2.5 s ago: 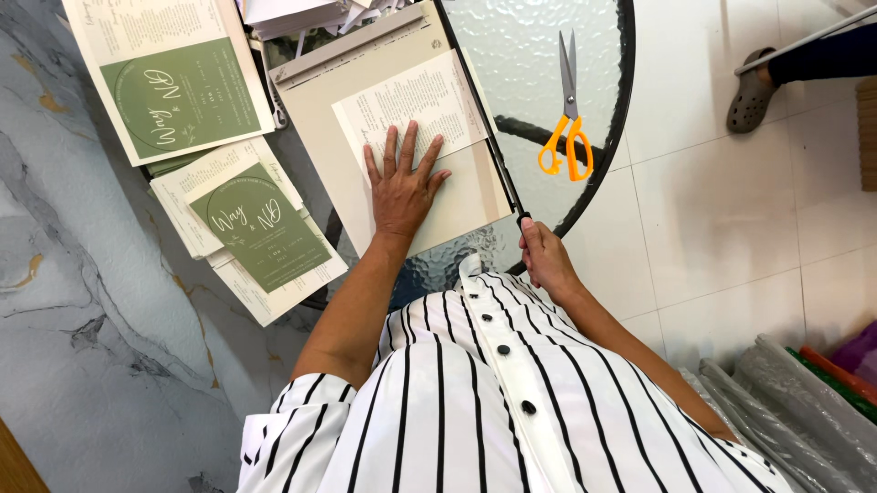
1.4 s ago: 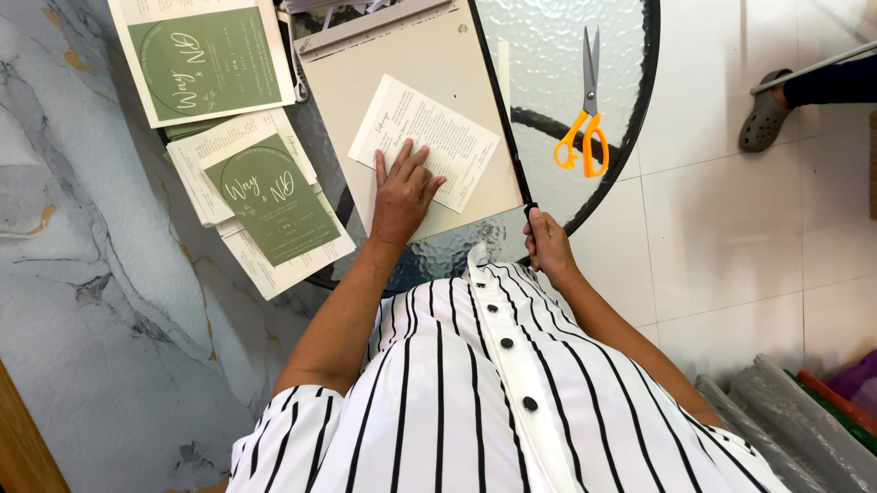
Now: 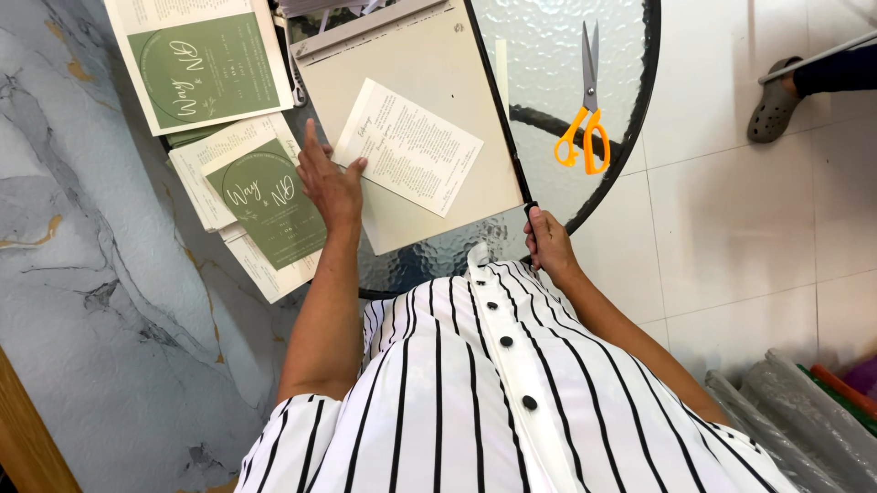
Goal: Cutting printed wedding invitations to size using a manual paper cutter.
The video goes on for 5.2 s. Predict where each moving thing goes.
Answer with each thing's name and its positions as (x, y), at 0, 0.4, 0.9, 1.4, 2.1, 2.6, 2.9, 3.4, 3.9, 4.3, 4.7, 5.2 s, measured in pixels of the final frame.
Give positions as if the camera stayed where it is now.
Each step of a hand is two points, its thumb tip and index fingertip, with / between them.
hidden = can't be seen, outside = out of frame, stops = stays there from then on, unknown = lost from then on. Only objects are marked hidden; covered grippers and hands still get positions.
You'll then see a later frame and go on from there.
white printed invitation card: (407, 147) (402, 139) (442, 142) (495, 175) (484, 174) (483, 172) (481, 169) (419, 122) (452, 149) (450, 123) (455, 120) (457, 116)
paper cutter blade arm with black handle: (508, 130) (508, 129) (496, 96) (490, 82) (491, 83) (492, 83) (491, 82) (511, 136) (508, 134) (512, 129) (530, 142) (531, 140)
left hand: (361, 163)/(307, 120) (344, 162)/(324, 136) (360, 160)/(359, 151) (393, 187)/(391, 173) (385, 187)/(382, 170) (384, 187)/(381, 170) (383, 186)/(381, 169) (359, 178)/(340, 157) (428, 193)/(431, 169) (460, 143)/(452, 101) (469, 140)/(455, 100) (470, 134)/(456, 93)
right hand: (533, 207)/(525, 233) (534, 207)/(525, 232) (533, 208)/(525, 232) (538, 211)/(528, 234) (573, 249)/(561, 269) (553, 230)/(540, 251) (542, 215)/(528, 236) (535, 210)/(525, 233) (536, 210)/(527, 234) (539, 208)/(529, 232) (571, 200)/(551, 230) (567, 199)/(551, 233)

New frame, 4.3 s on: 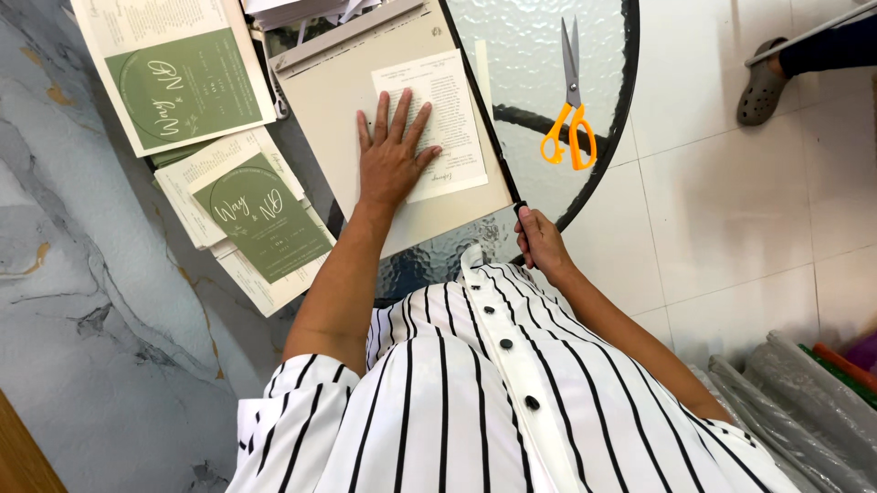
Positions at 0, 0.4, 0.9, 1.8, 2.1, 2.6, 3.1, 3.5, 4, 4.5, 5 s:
white printed invitation card: (429, 126) (434, 123) (435, 119) (438, 116) stops
paper cutter blade arm with black handle: (492, 129) (508, 142) (508, 140) (508, 140) (506, 140) (507, 143) (506, 142) (507, 143) (501, 137) stops
left hand: (440, 146)/(430, 104) (449, 142)/(432, 103) (449, 136)/(433, 97) (450, 134)/(436, 93) (450, 135)/(434, 95) (464, 161)/(439, 117) (468, 160)/(441, 115) unknown
right hand: (524, 206)/(516, 230) (552, 197)/(534, 228) (548, 197)/(535, 231) (544, 201)/(534, 233) (540, 204)/(533, 236) (541, 203)/(528, 231) (539, 202)/(527, 231) (539, 203)/(528, 234) (532, 205)/(524, 234) stops

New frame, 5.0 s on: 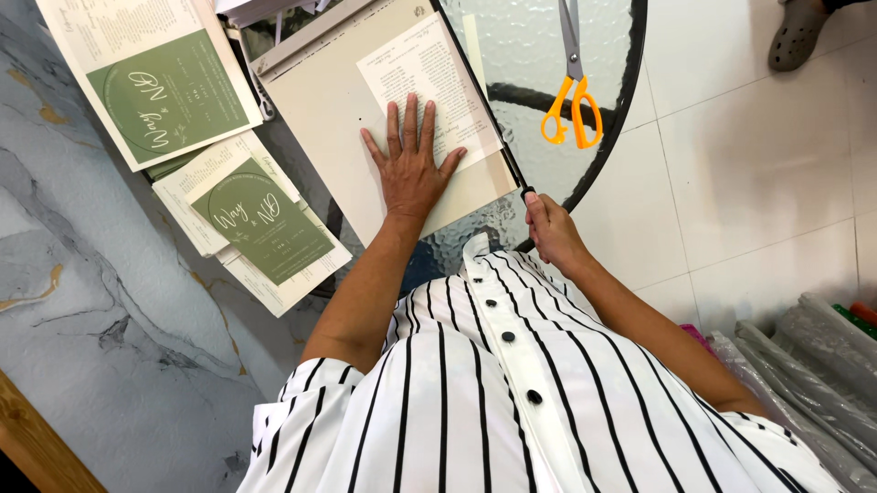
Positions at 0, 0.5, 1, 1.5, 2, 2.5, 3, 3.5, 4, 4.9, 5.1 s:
white printed invitation card: (429, 97) (429, 104) (380, 140) (394, 140) (413, 133) (421, 122) stops
left hand: (464, 147)/(432, 103) (461, 151)/(438, 109) (393, 171)/(376, 145) (413, 165)/(399, 126) (430, 161)/(421, 122) (437, 148)/(432, 109) stops

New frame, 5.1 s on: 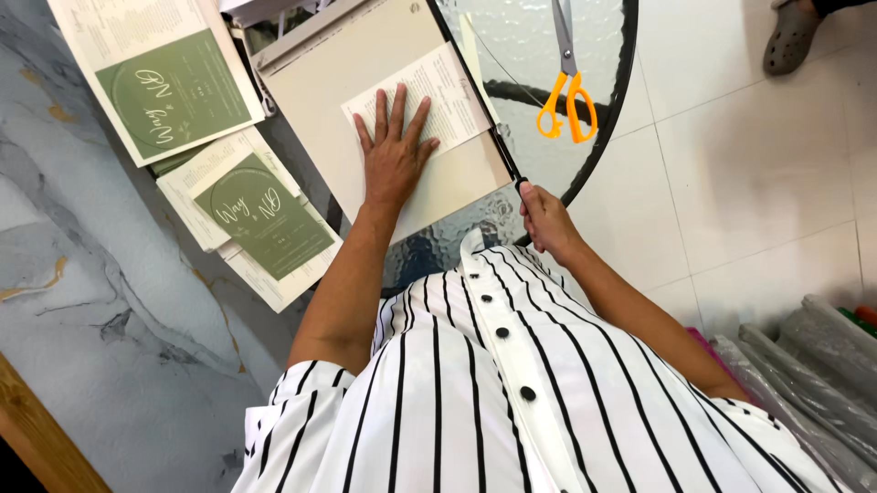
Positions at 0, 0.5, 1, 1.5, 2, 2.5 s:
white printed invitation card: (417, 114) (418, 115) (410, 102) (398, 73) (395, 71) (393, 77)
left hand: (436, 140)/(426, 98) (438, 140)/(427, 99) (430, 126)/(420, 86) (418, 100)/(407, 59) (416, 96)/(406, 55) (409, 101)/(401, 60)

